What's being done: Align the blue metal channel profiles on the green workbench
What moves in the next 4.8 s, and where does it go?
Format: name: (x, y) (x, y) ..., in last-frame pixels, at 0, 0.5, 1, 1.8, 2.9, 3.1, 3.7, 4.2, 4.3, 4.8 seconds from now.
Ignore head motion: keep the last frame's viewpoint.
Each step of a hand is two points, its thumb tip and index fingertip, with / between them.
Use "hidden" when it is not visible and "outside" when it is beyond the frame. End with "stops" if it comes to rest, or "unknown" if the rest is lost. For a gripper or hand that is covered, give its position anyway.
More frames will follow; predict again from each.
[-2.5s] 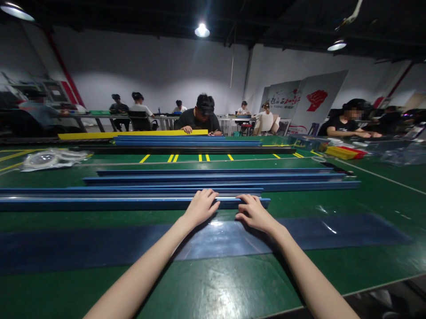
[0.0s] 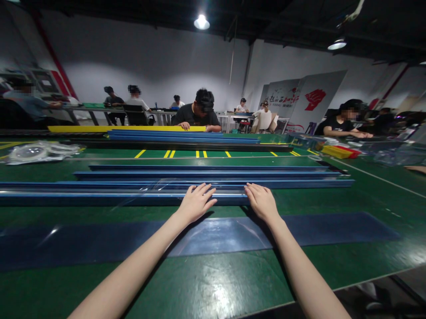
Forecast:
right hand: (246, 191)/(243, 188) (250, 190)/(250, 190) (234, 197)/(235, 188) (244, 192)/(245, 192) (245, 192)/(245, 191) (238, 198)/(237, 192) (245, 191)/(244, 188) (246, 191)/(246, 192) (243, 193)/(243, 191) (241, 195)/(238, 189)

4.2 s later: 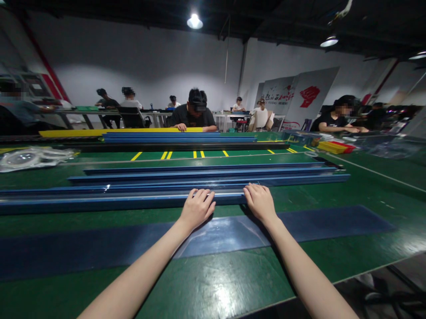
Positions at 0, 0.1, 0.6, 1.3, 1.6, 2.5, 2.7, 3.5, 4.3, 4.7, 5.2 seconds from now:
left hand: (215, 202)/(215, 195) (215, 203)/(216, 195) (217, 206)/(219, 197) (215, 203)/(216, 195) (217, 206)/(220, 197) (216, 205)/(219, 197) (216, 205)/(218, 197) (215, 204)/(217, 197) (216, 204)/(217, 198) (220, 202)/(218, 199) (237, 206)/(235, 198)
right hand: (244, 190)/(244, 190) (242, 192)/(241, 190) (239, 193)/(237, 188) (238, 196)/(236, 189) (236, 196)/(234, 189) (235, 196)/(233, 192) (236, 195)/(233, 190) (237, 195)/(234, 190) (269, 182)/(265, 186) (268, 186)/(262, 196) (267, 187)/(265, 198)

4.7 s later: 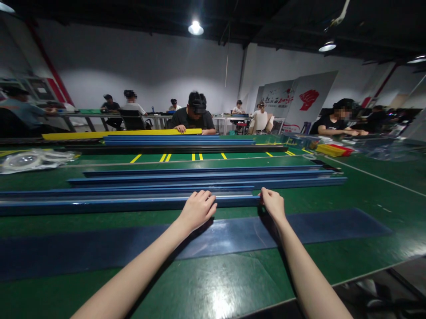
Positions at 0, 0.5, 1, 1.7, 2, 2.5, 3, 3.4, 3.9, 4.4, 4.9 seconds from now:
left hand: (216, 204)/(214, 201) (232, 208)/(231, 200) (226, 205)/(231, 198) (227, 204)/(228, 197) (227, 204)/(228, 197) (227, 204)/(228, 198) (227, 204)/(226, 199) (227, 204)/(226, 200) (227, 204)/(225, 202) stops
right hand: (263, 188)/(258, 199) (263, 190)/(261, 201) (262, 187)/(259, 194) (255, 191)/(258, 199) (256, 191)/(259, 199) (255, 191)/(258, 198) (256, 191)/(258, 196) (255, 193)/(258, 197) stops

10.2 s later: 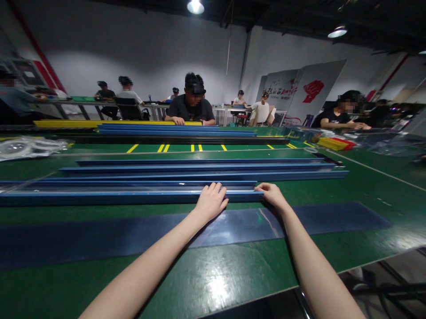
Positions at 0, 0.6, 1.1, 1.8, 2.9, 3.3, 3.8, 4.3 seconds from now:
left hand: (227, 199)/(224, 193) (227, 199)/(225, 194) (227, 199)/(224, 195) (226, 190)/(223, 192) (225, 191)/(225, 186) (226, 191)/(225, 186) (226, 193)/(225, 187) (226, 196)/(222, 193)
right hand: (256, 189)/(257, 193) (256, 189)/(256, 193) (255, 188)/(256, 192) (257, 184)/(258, 187) (260, 175)/(255, 182) (265, 175)/(252, 189) (256, 181)/(256, 187) (255, 183)/(257, 187)

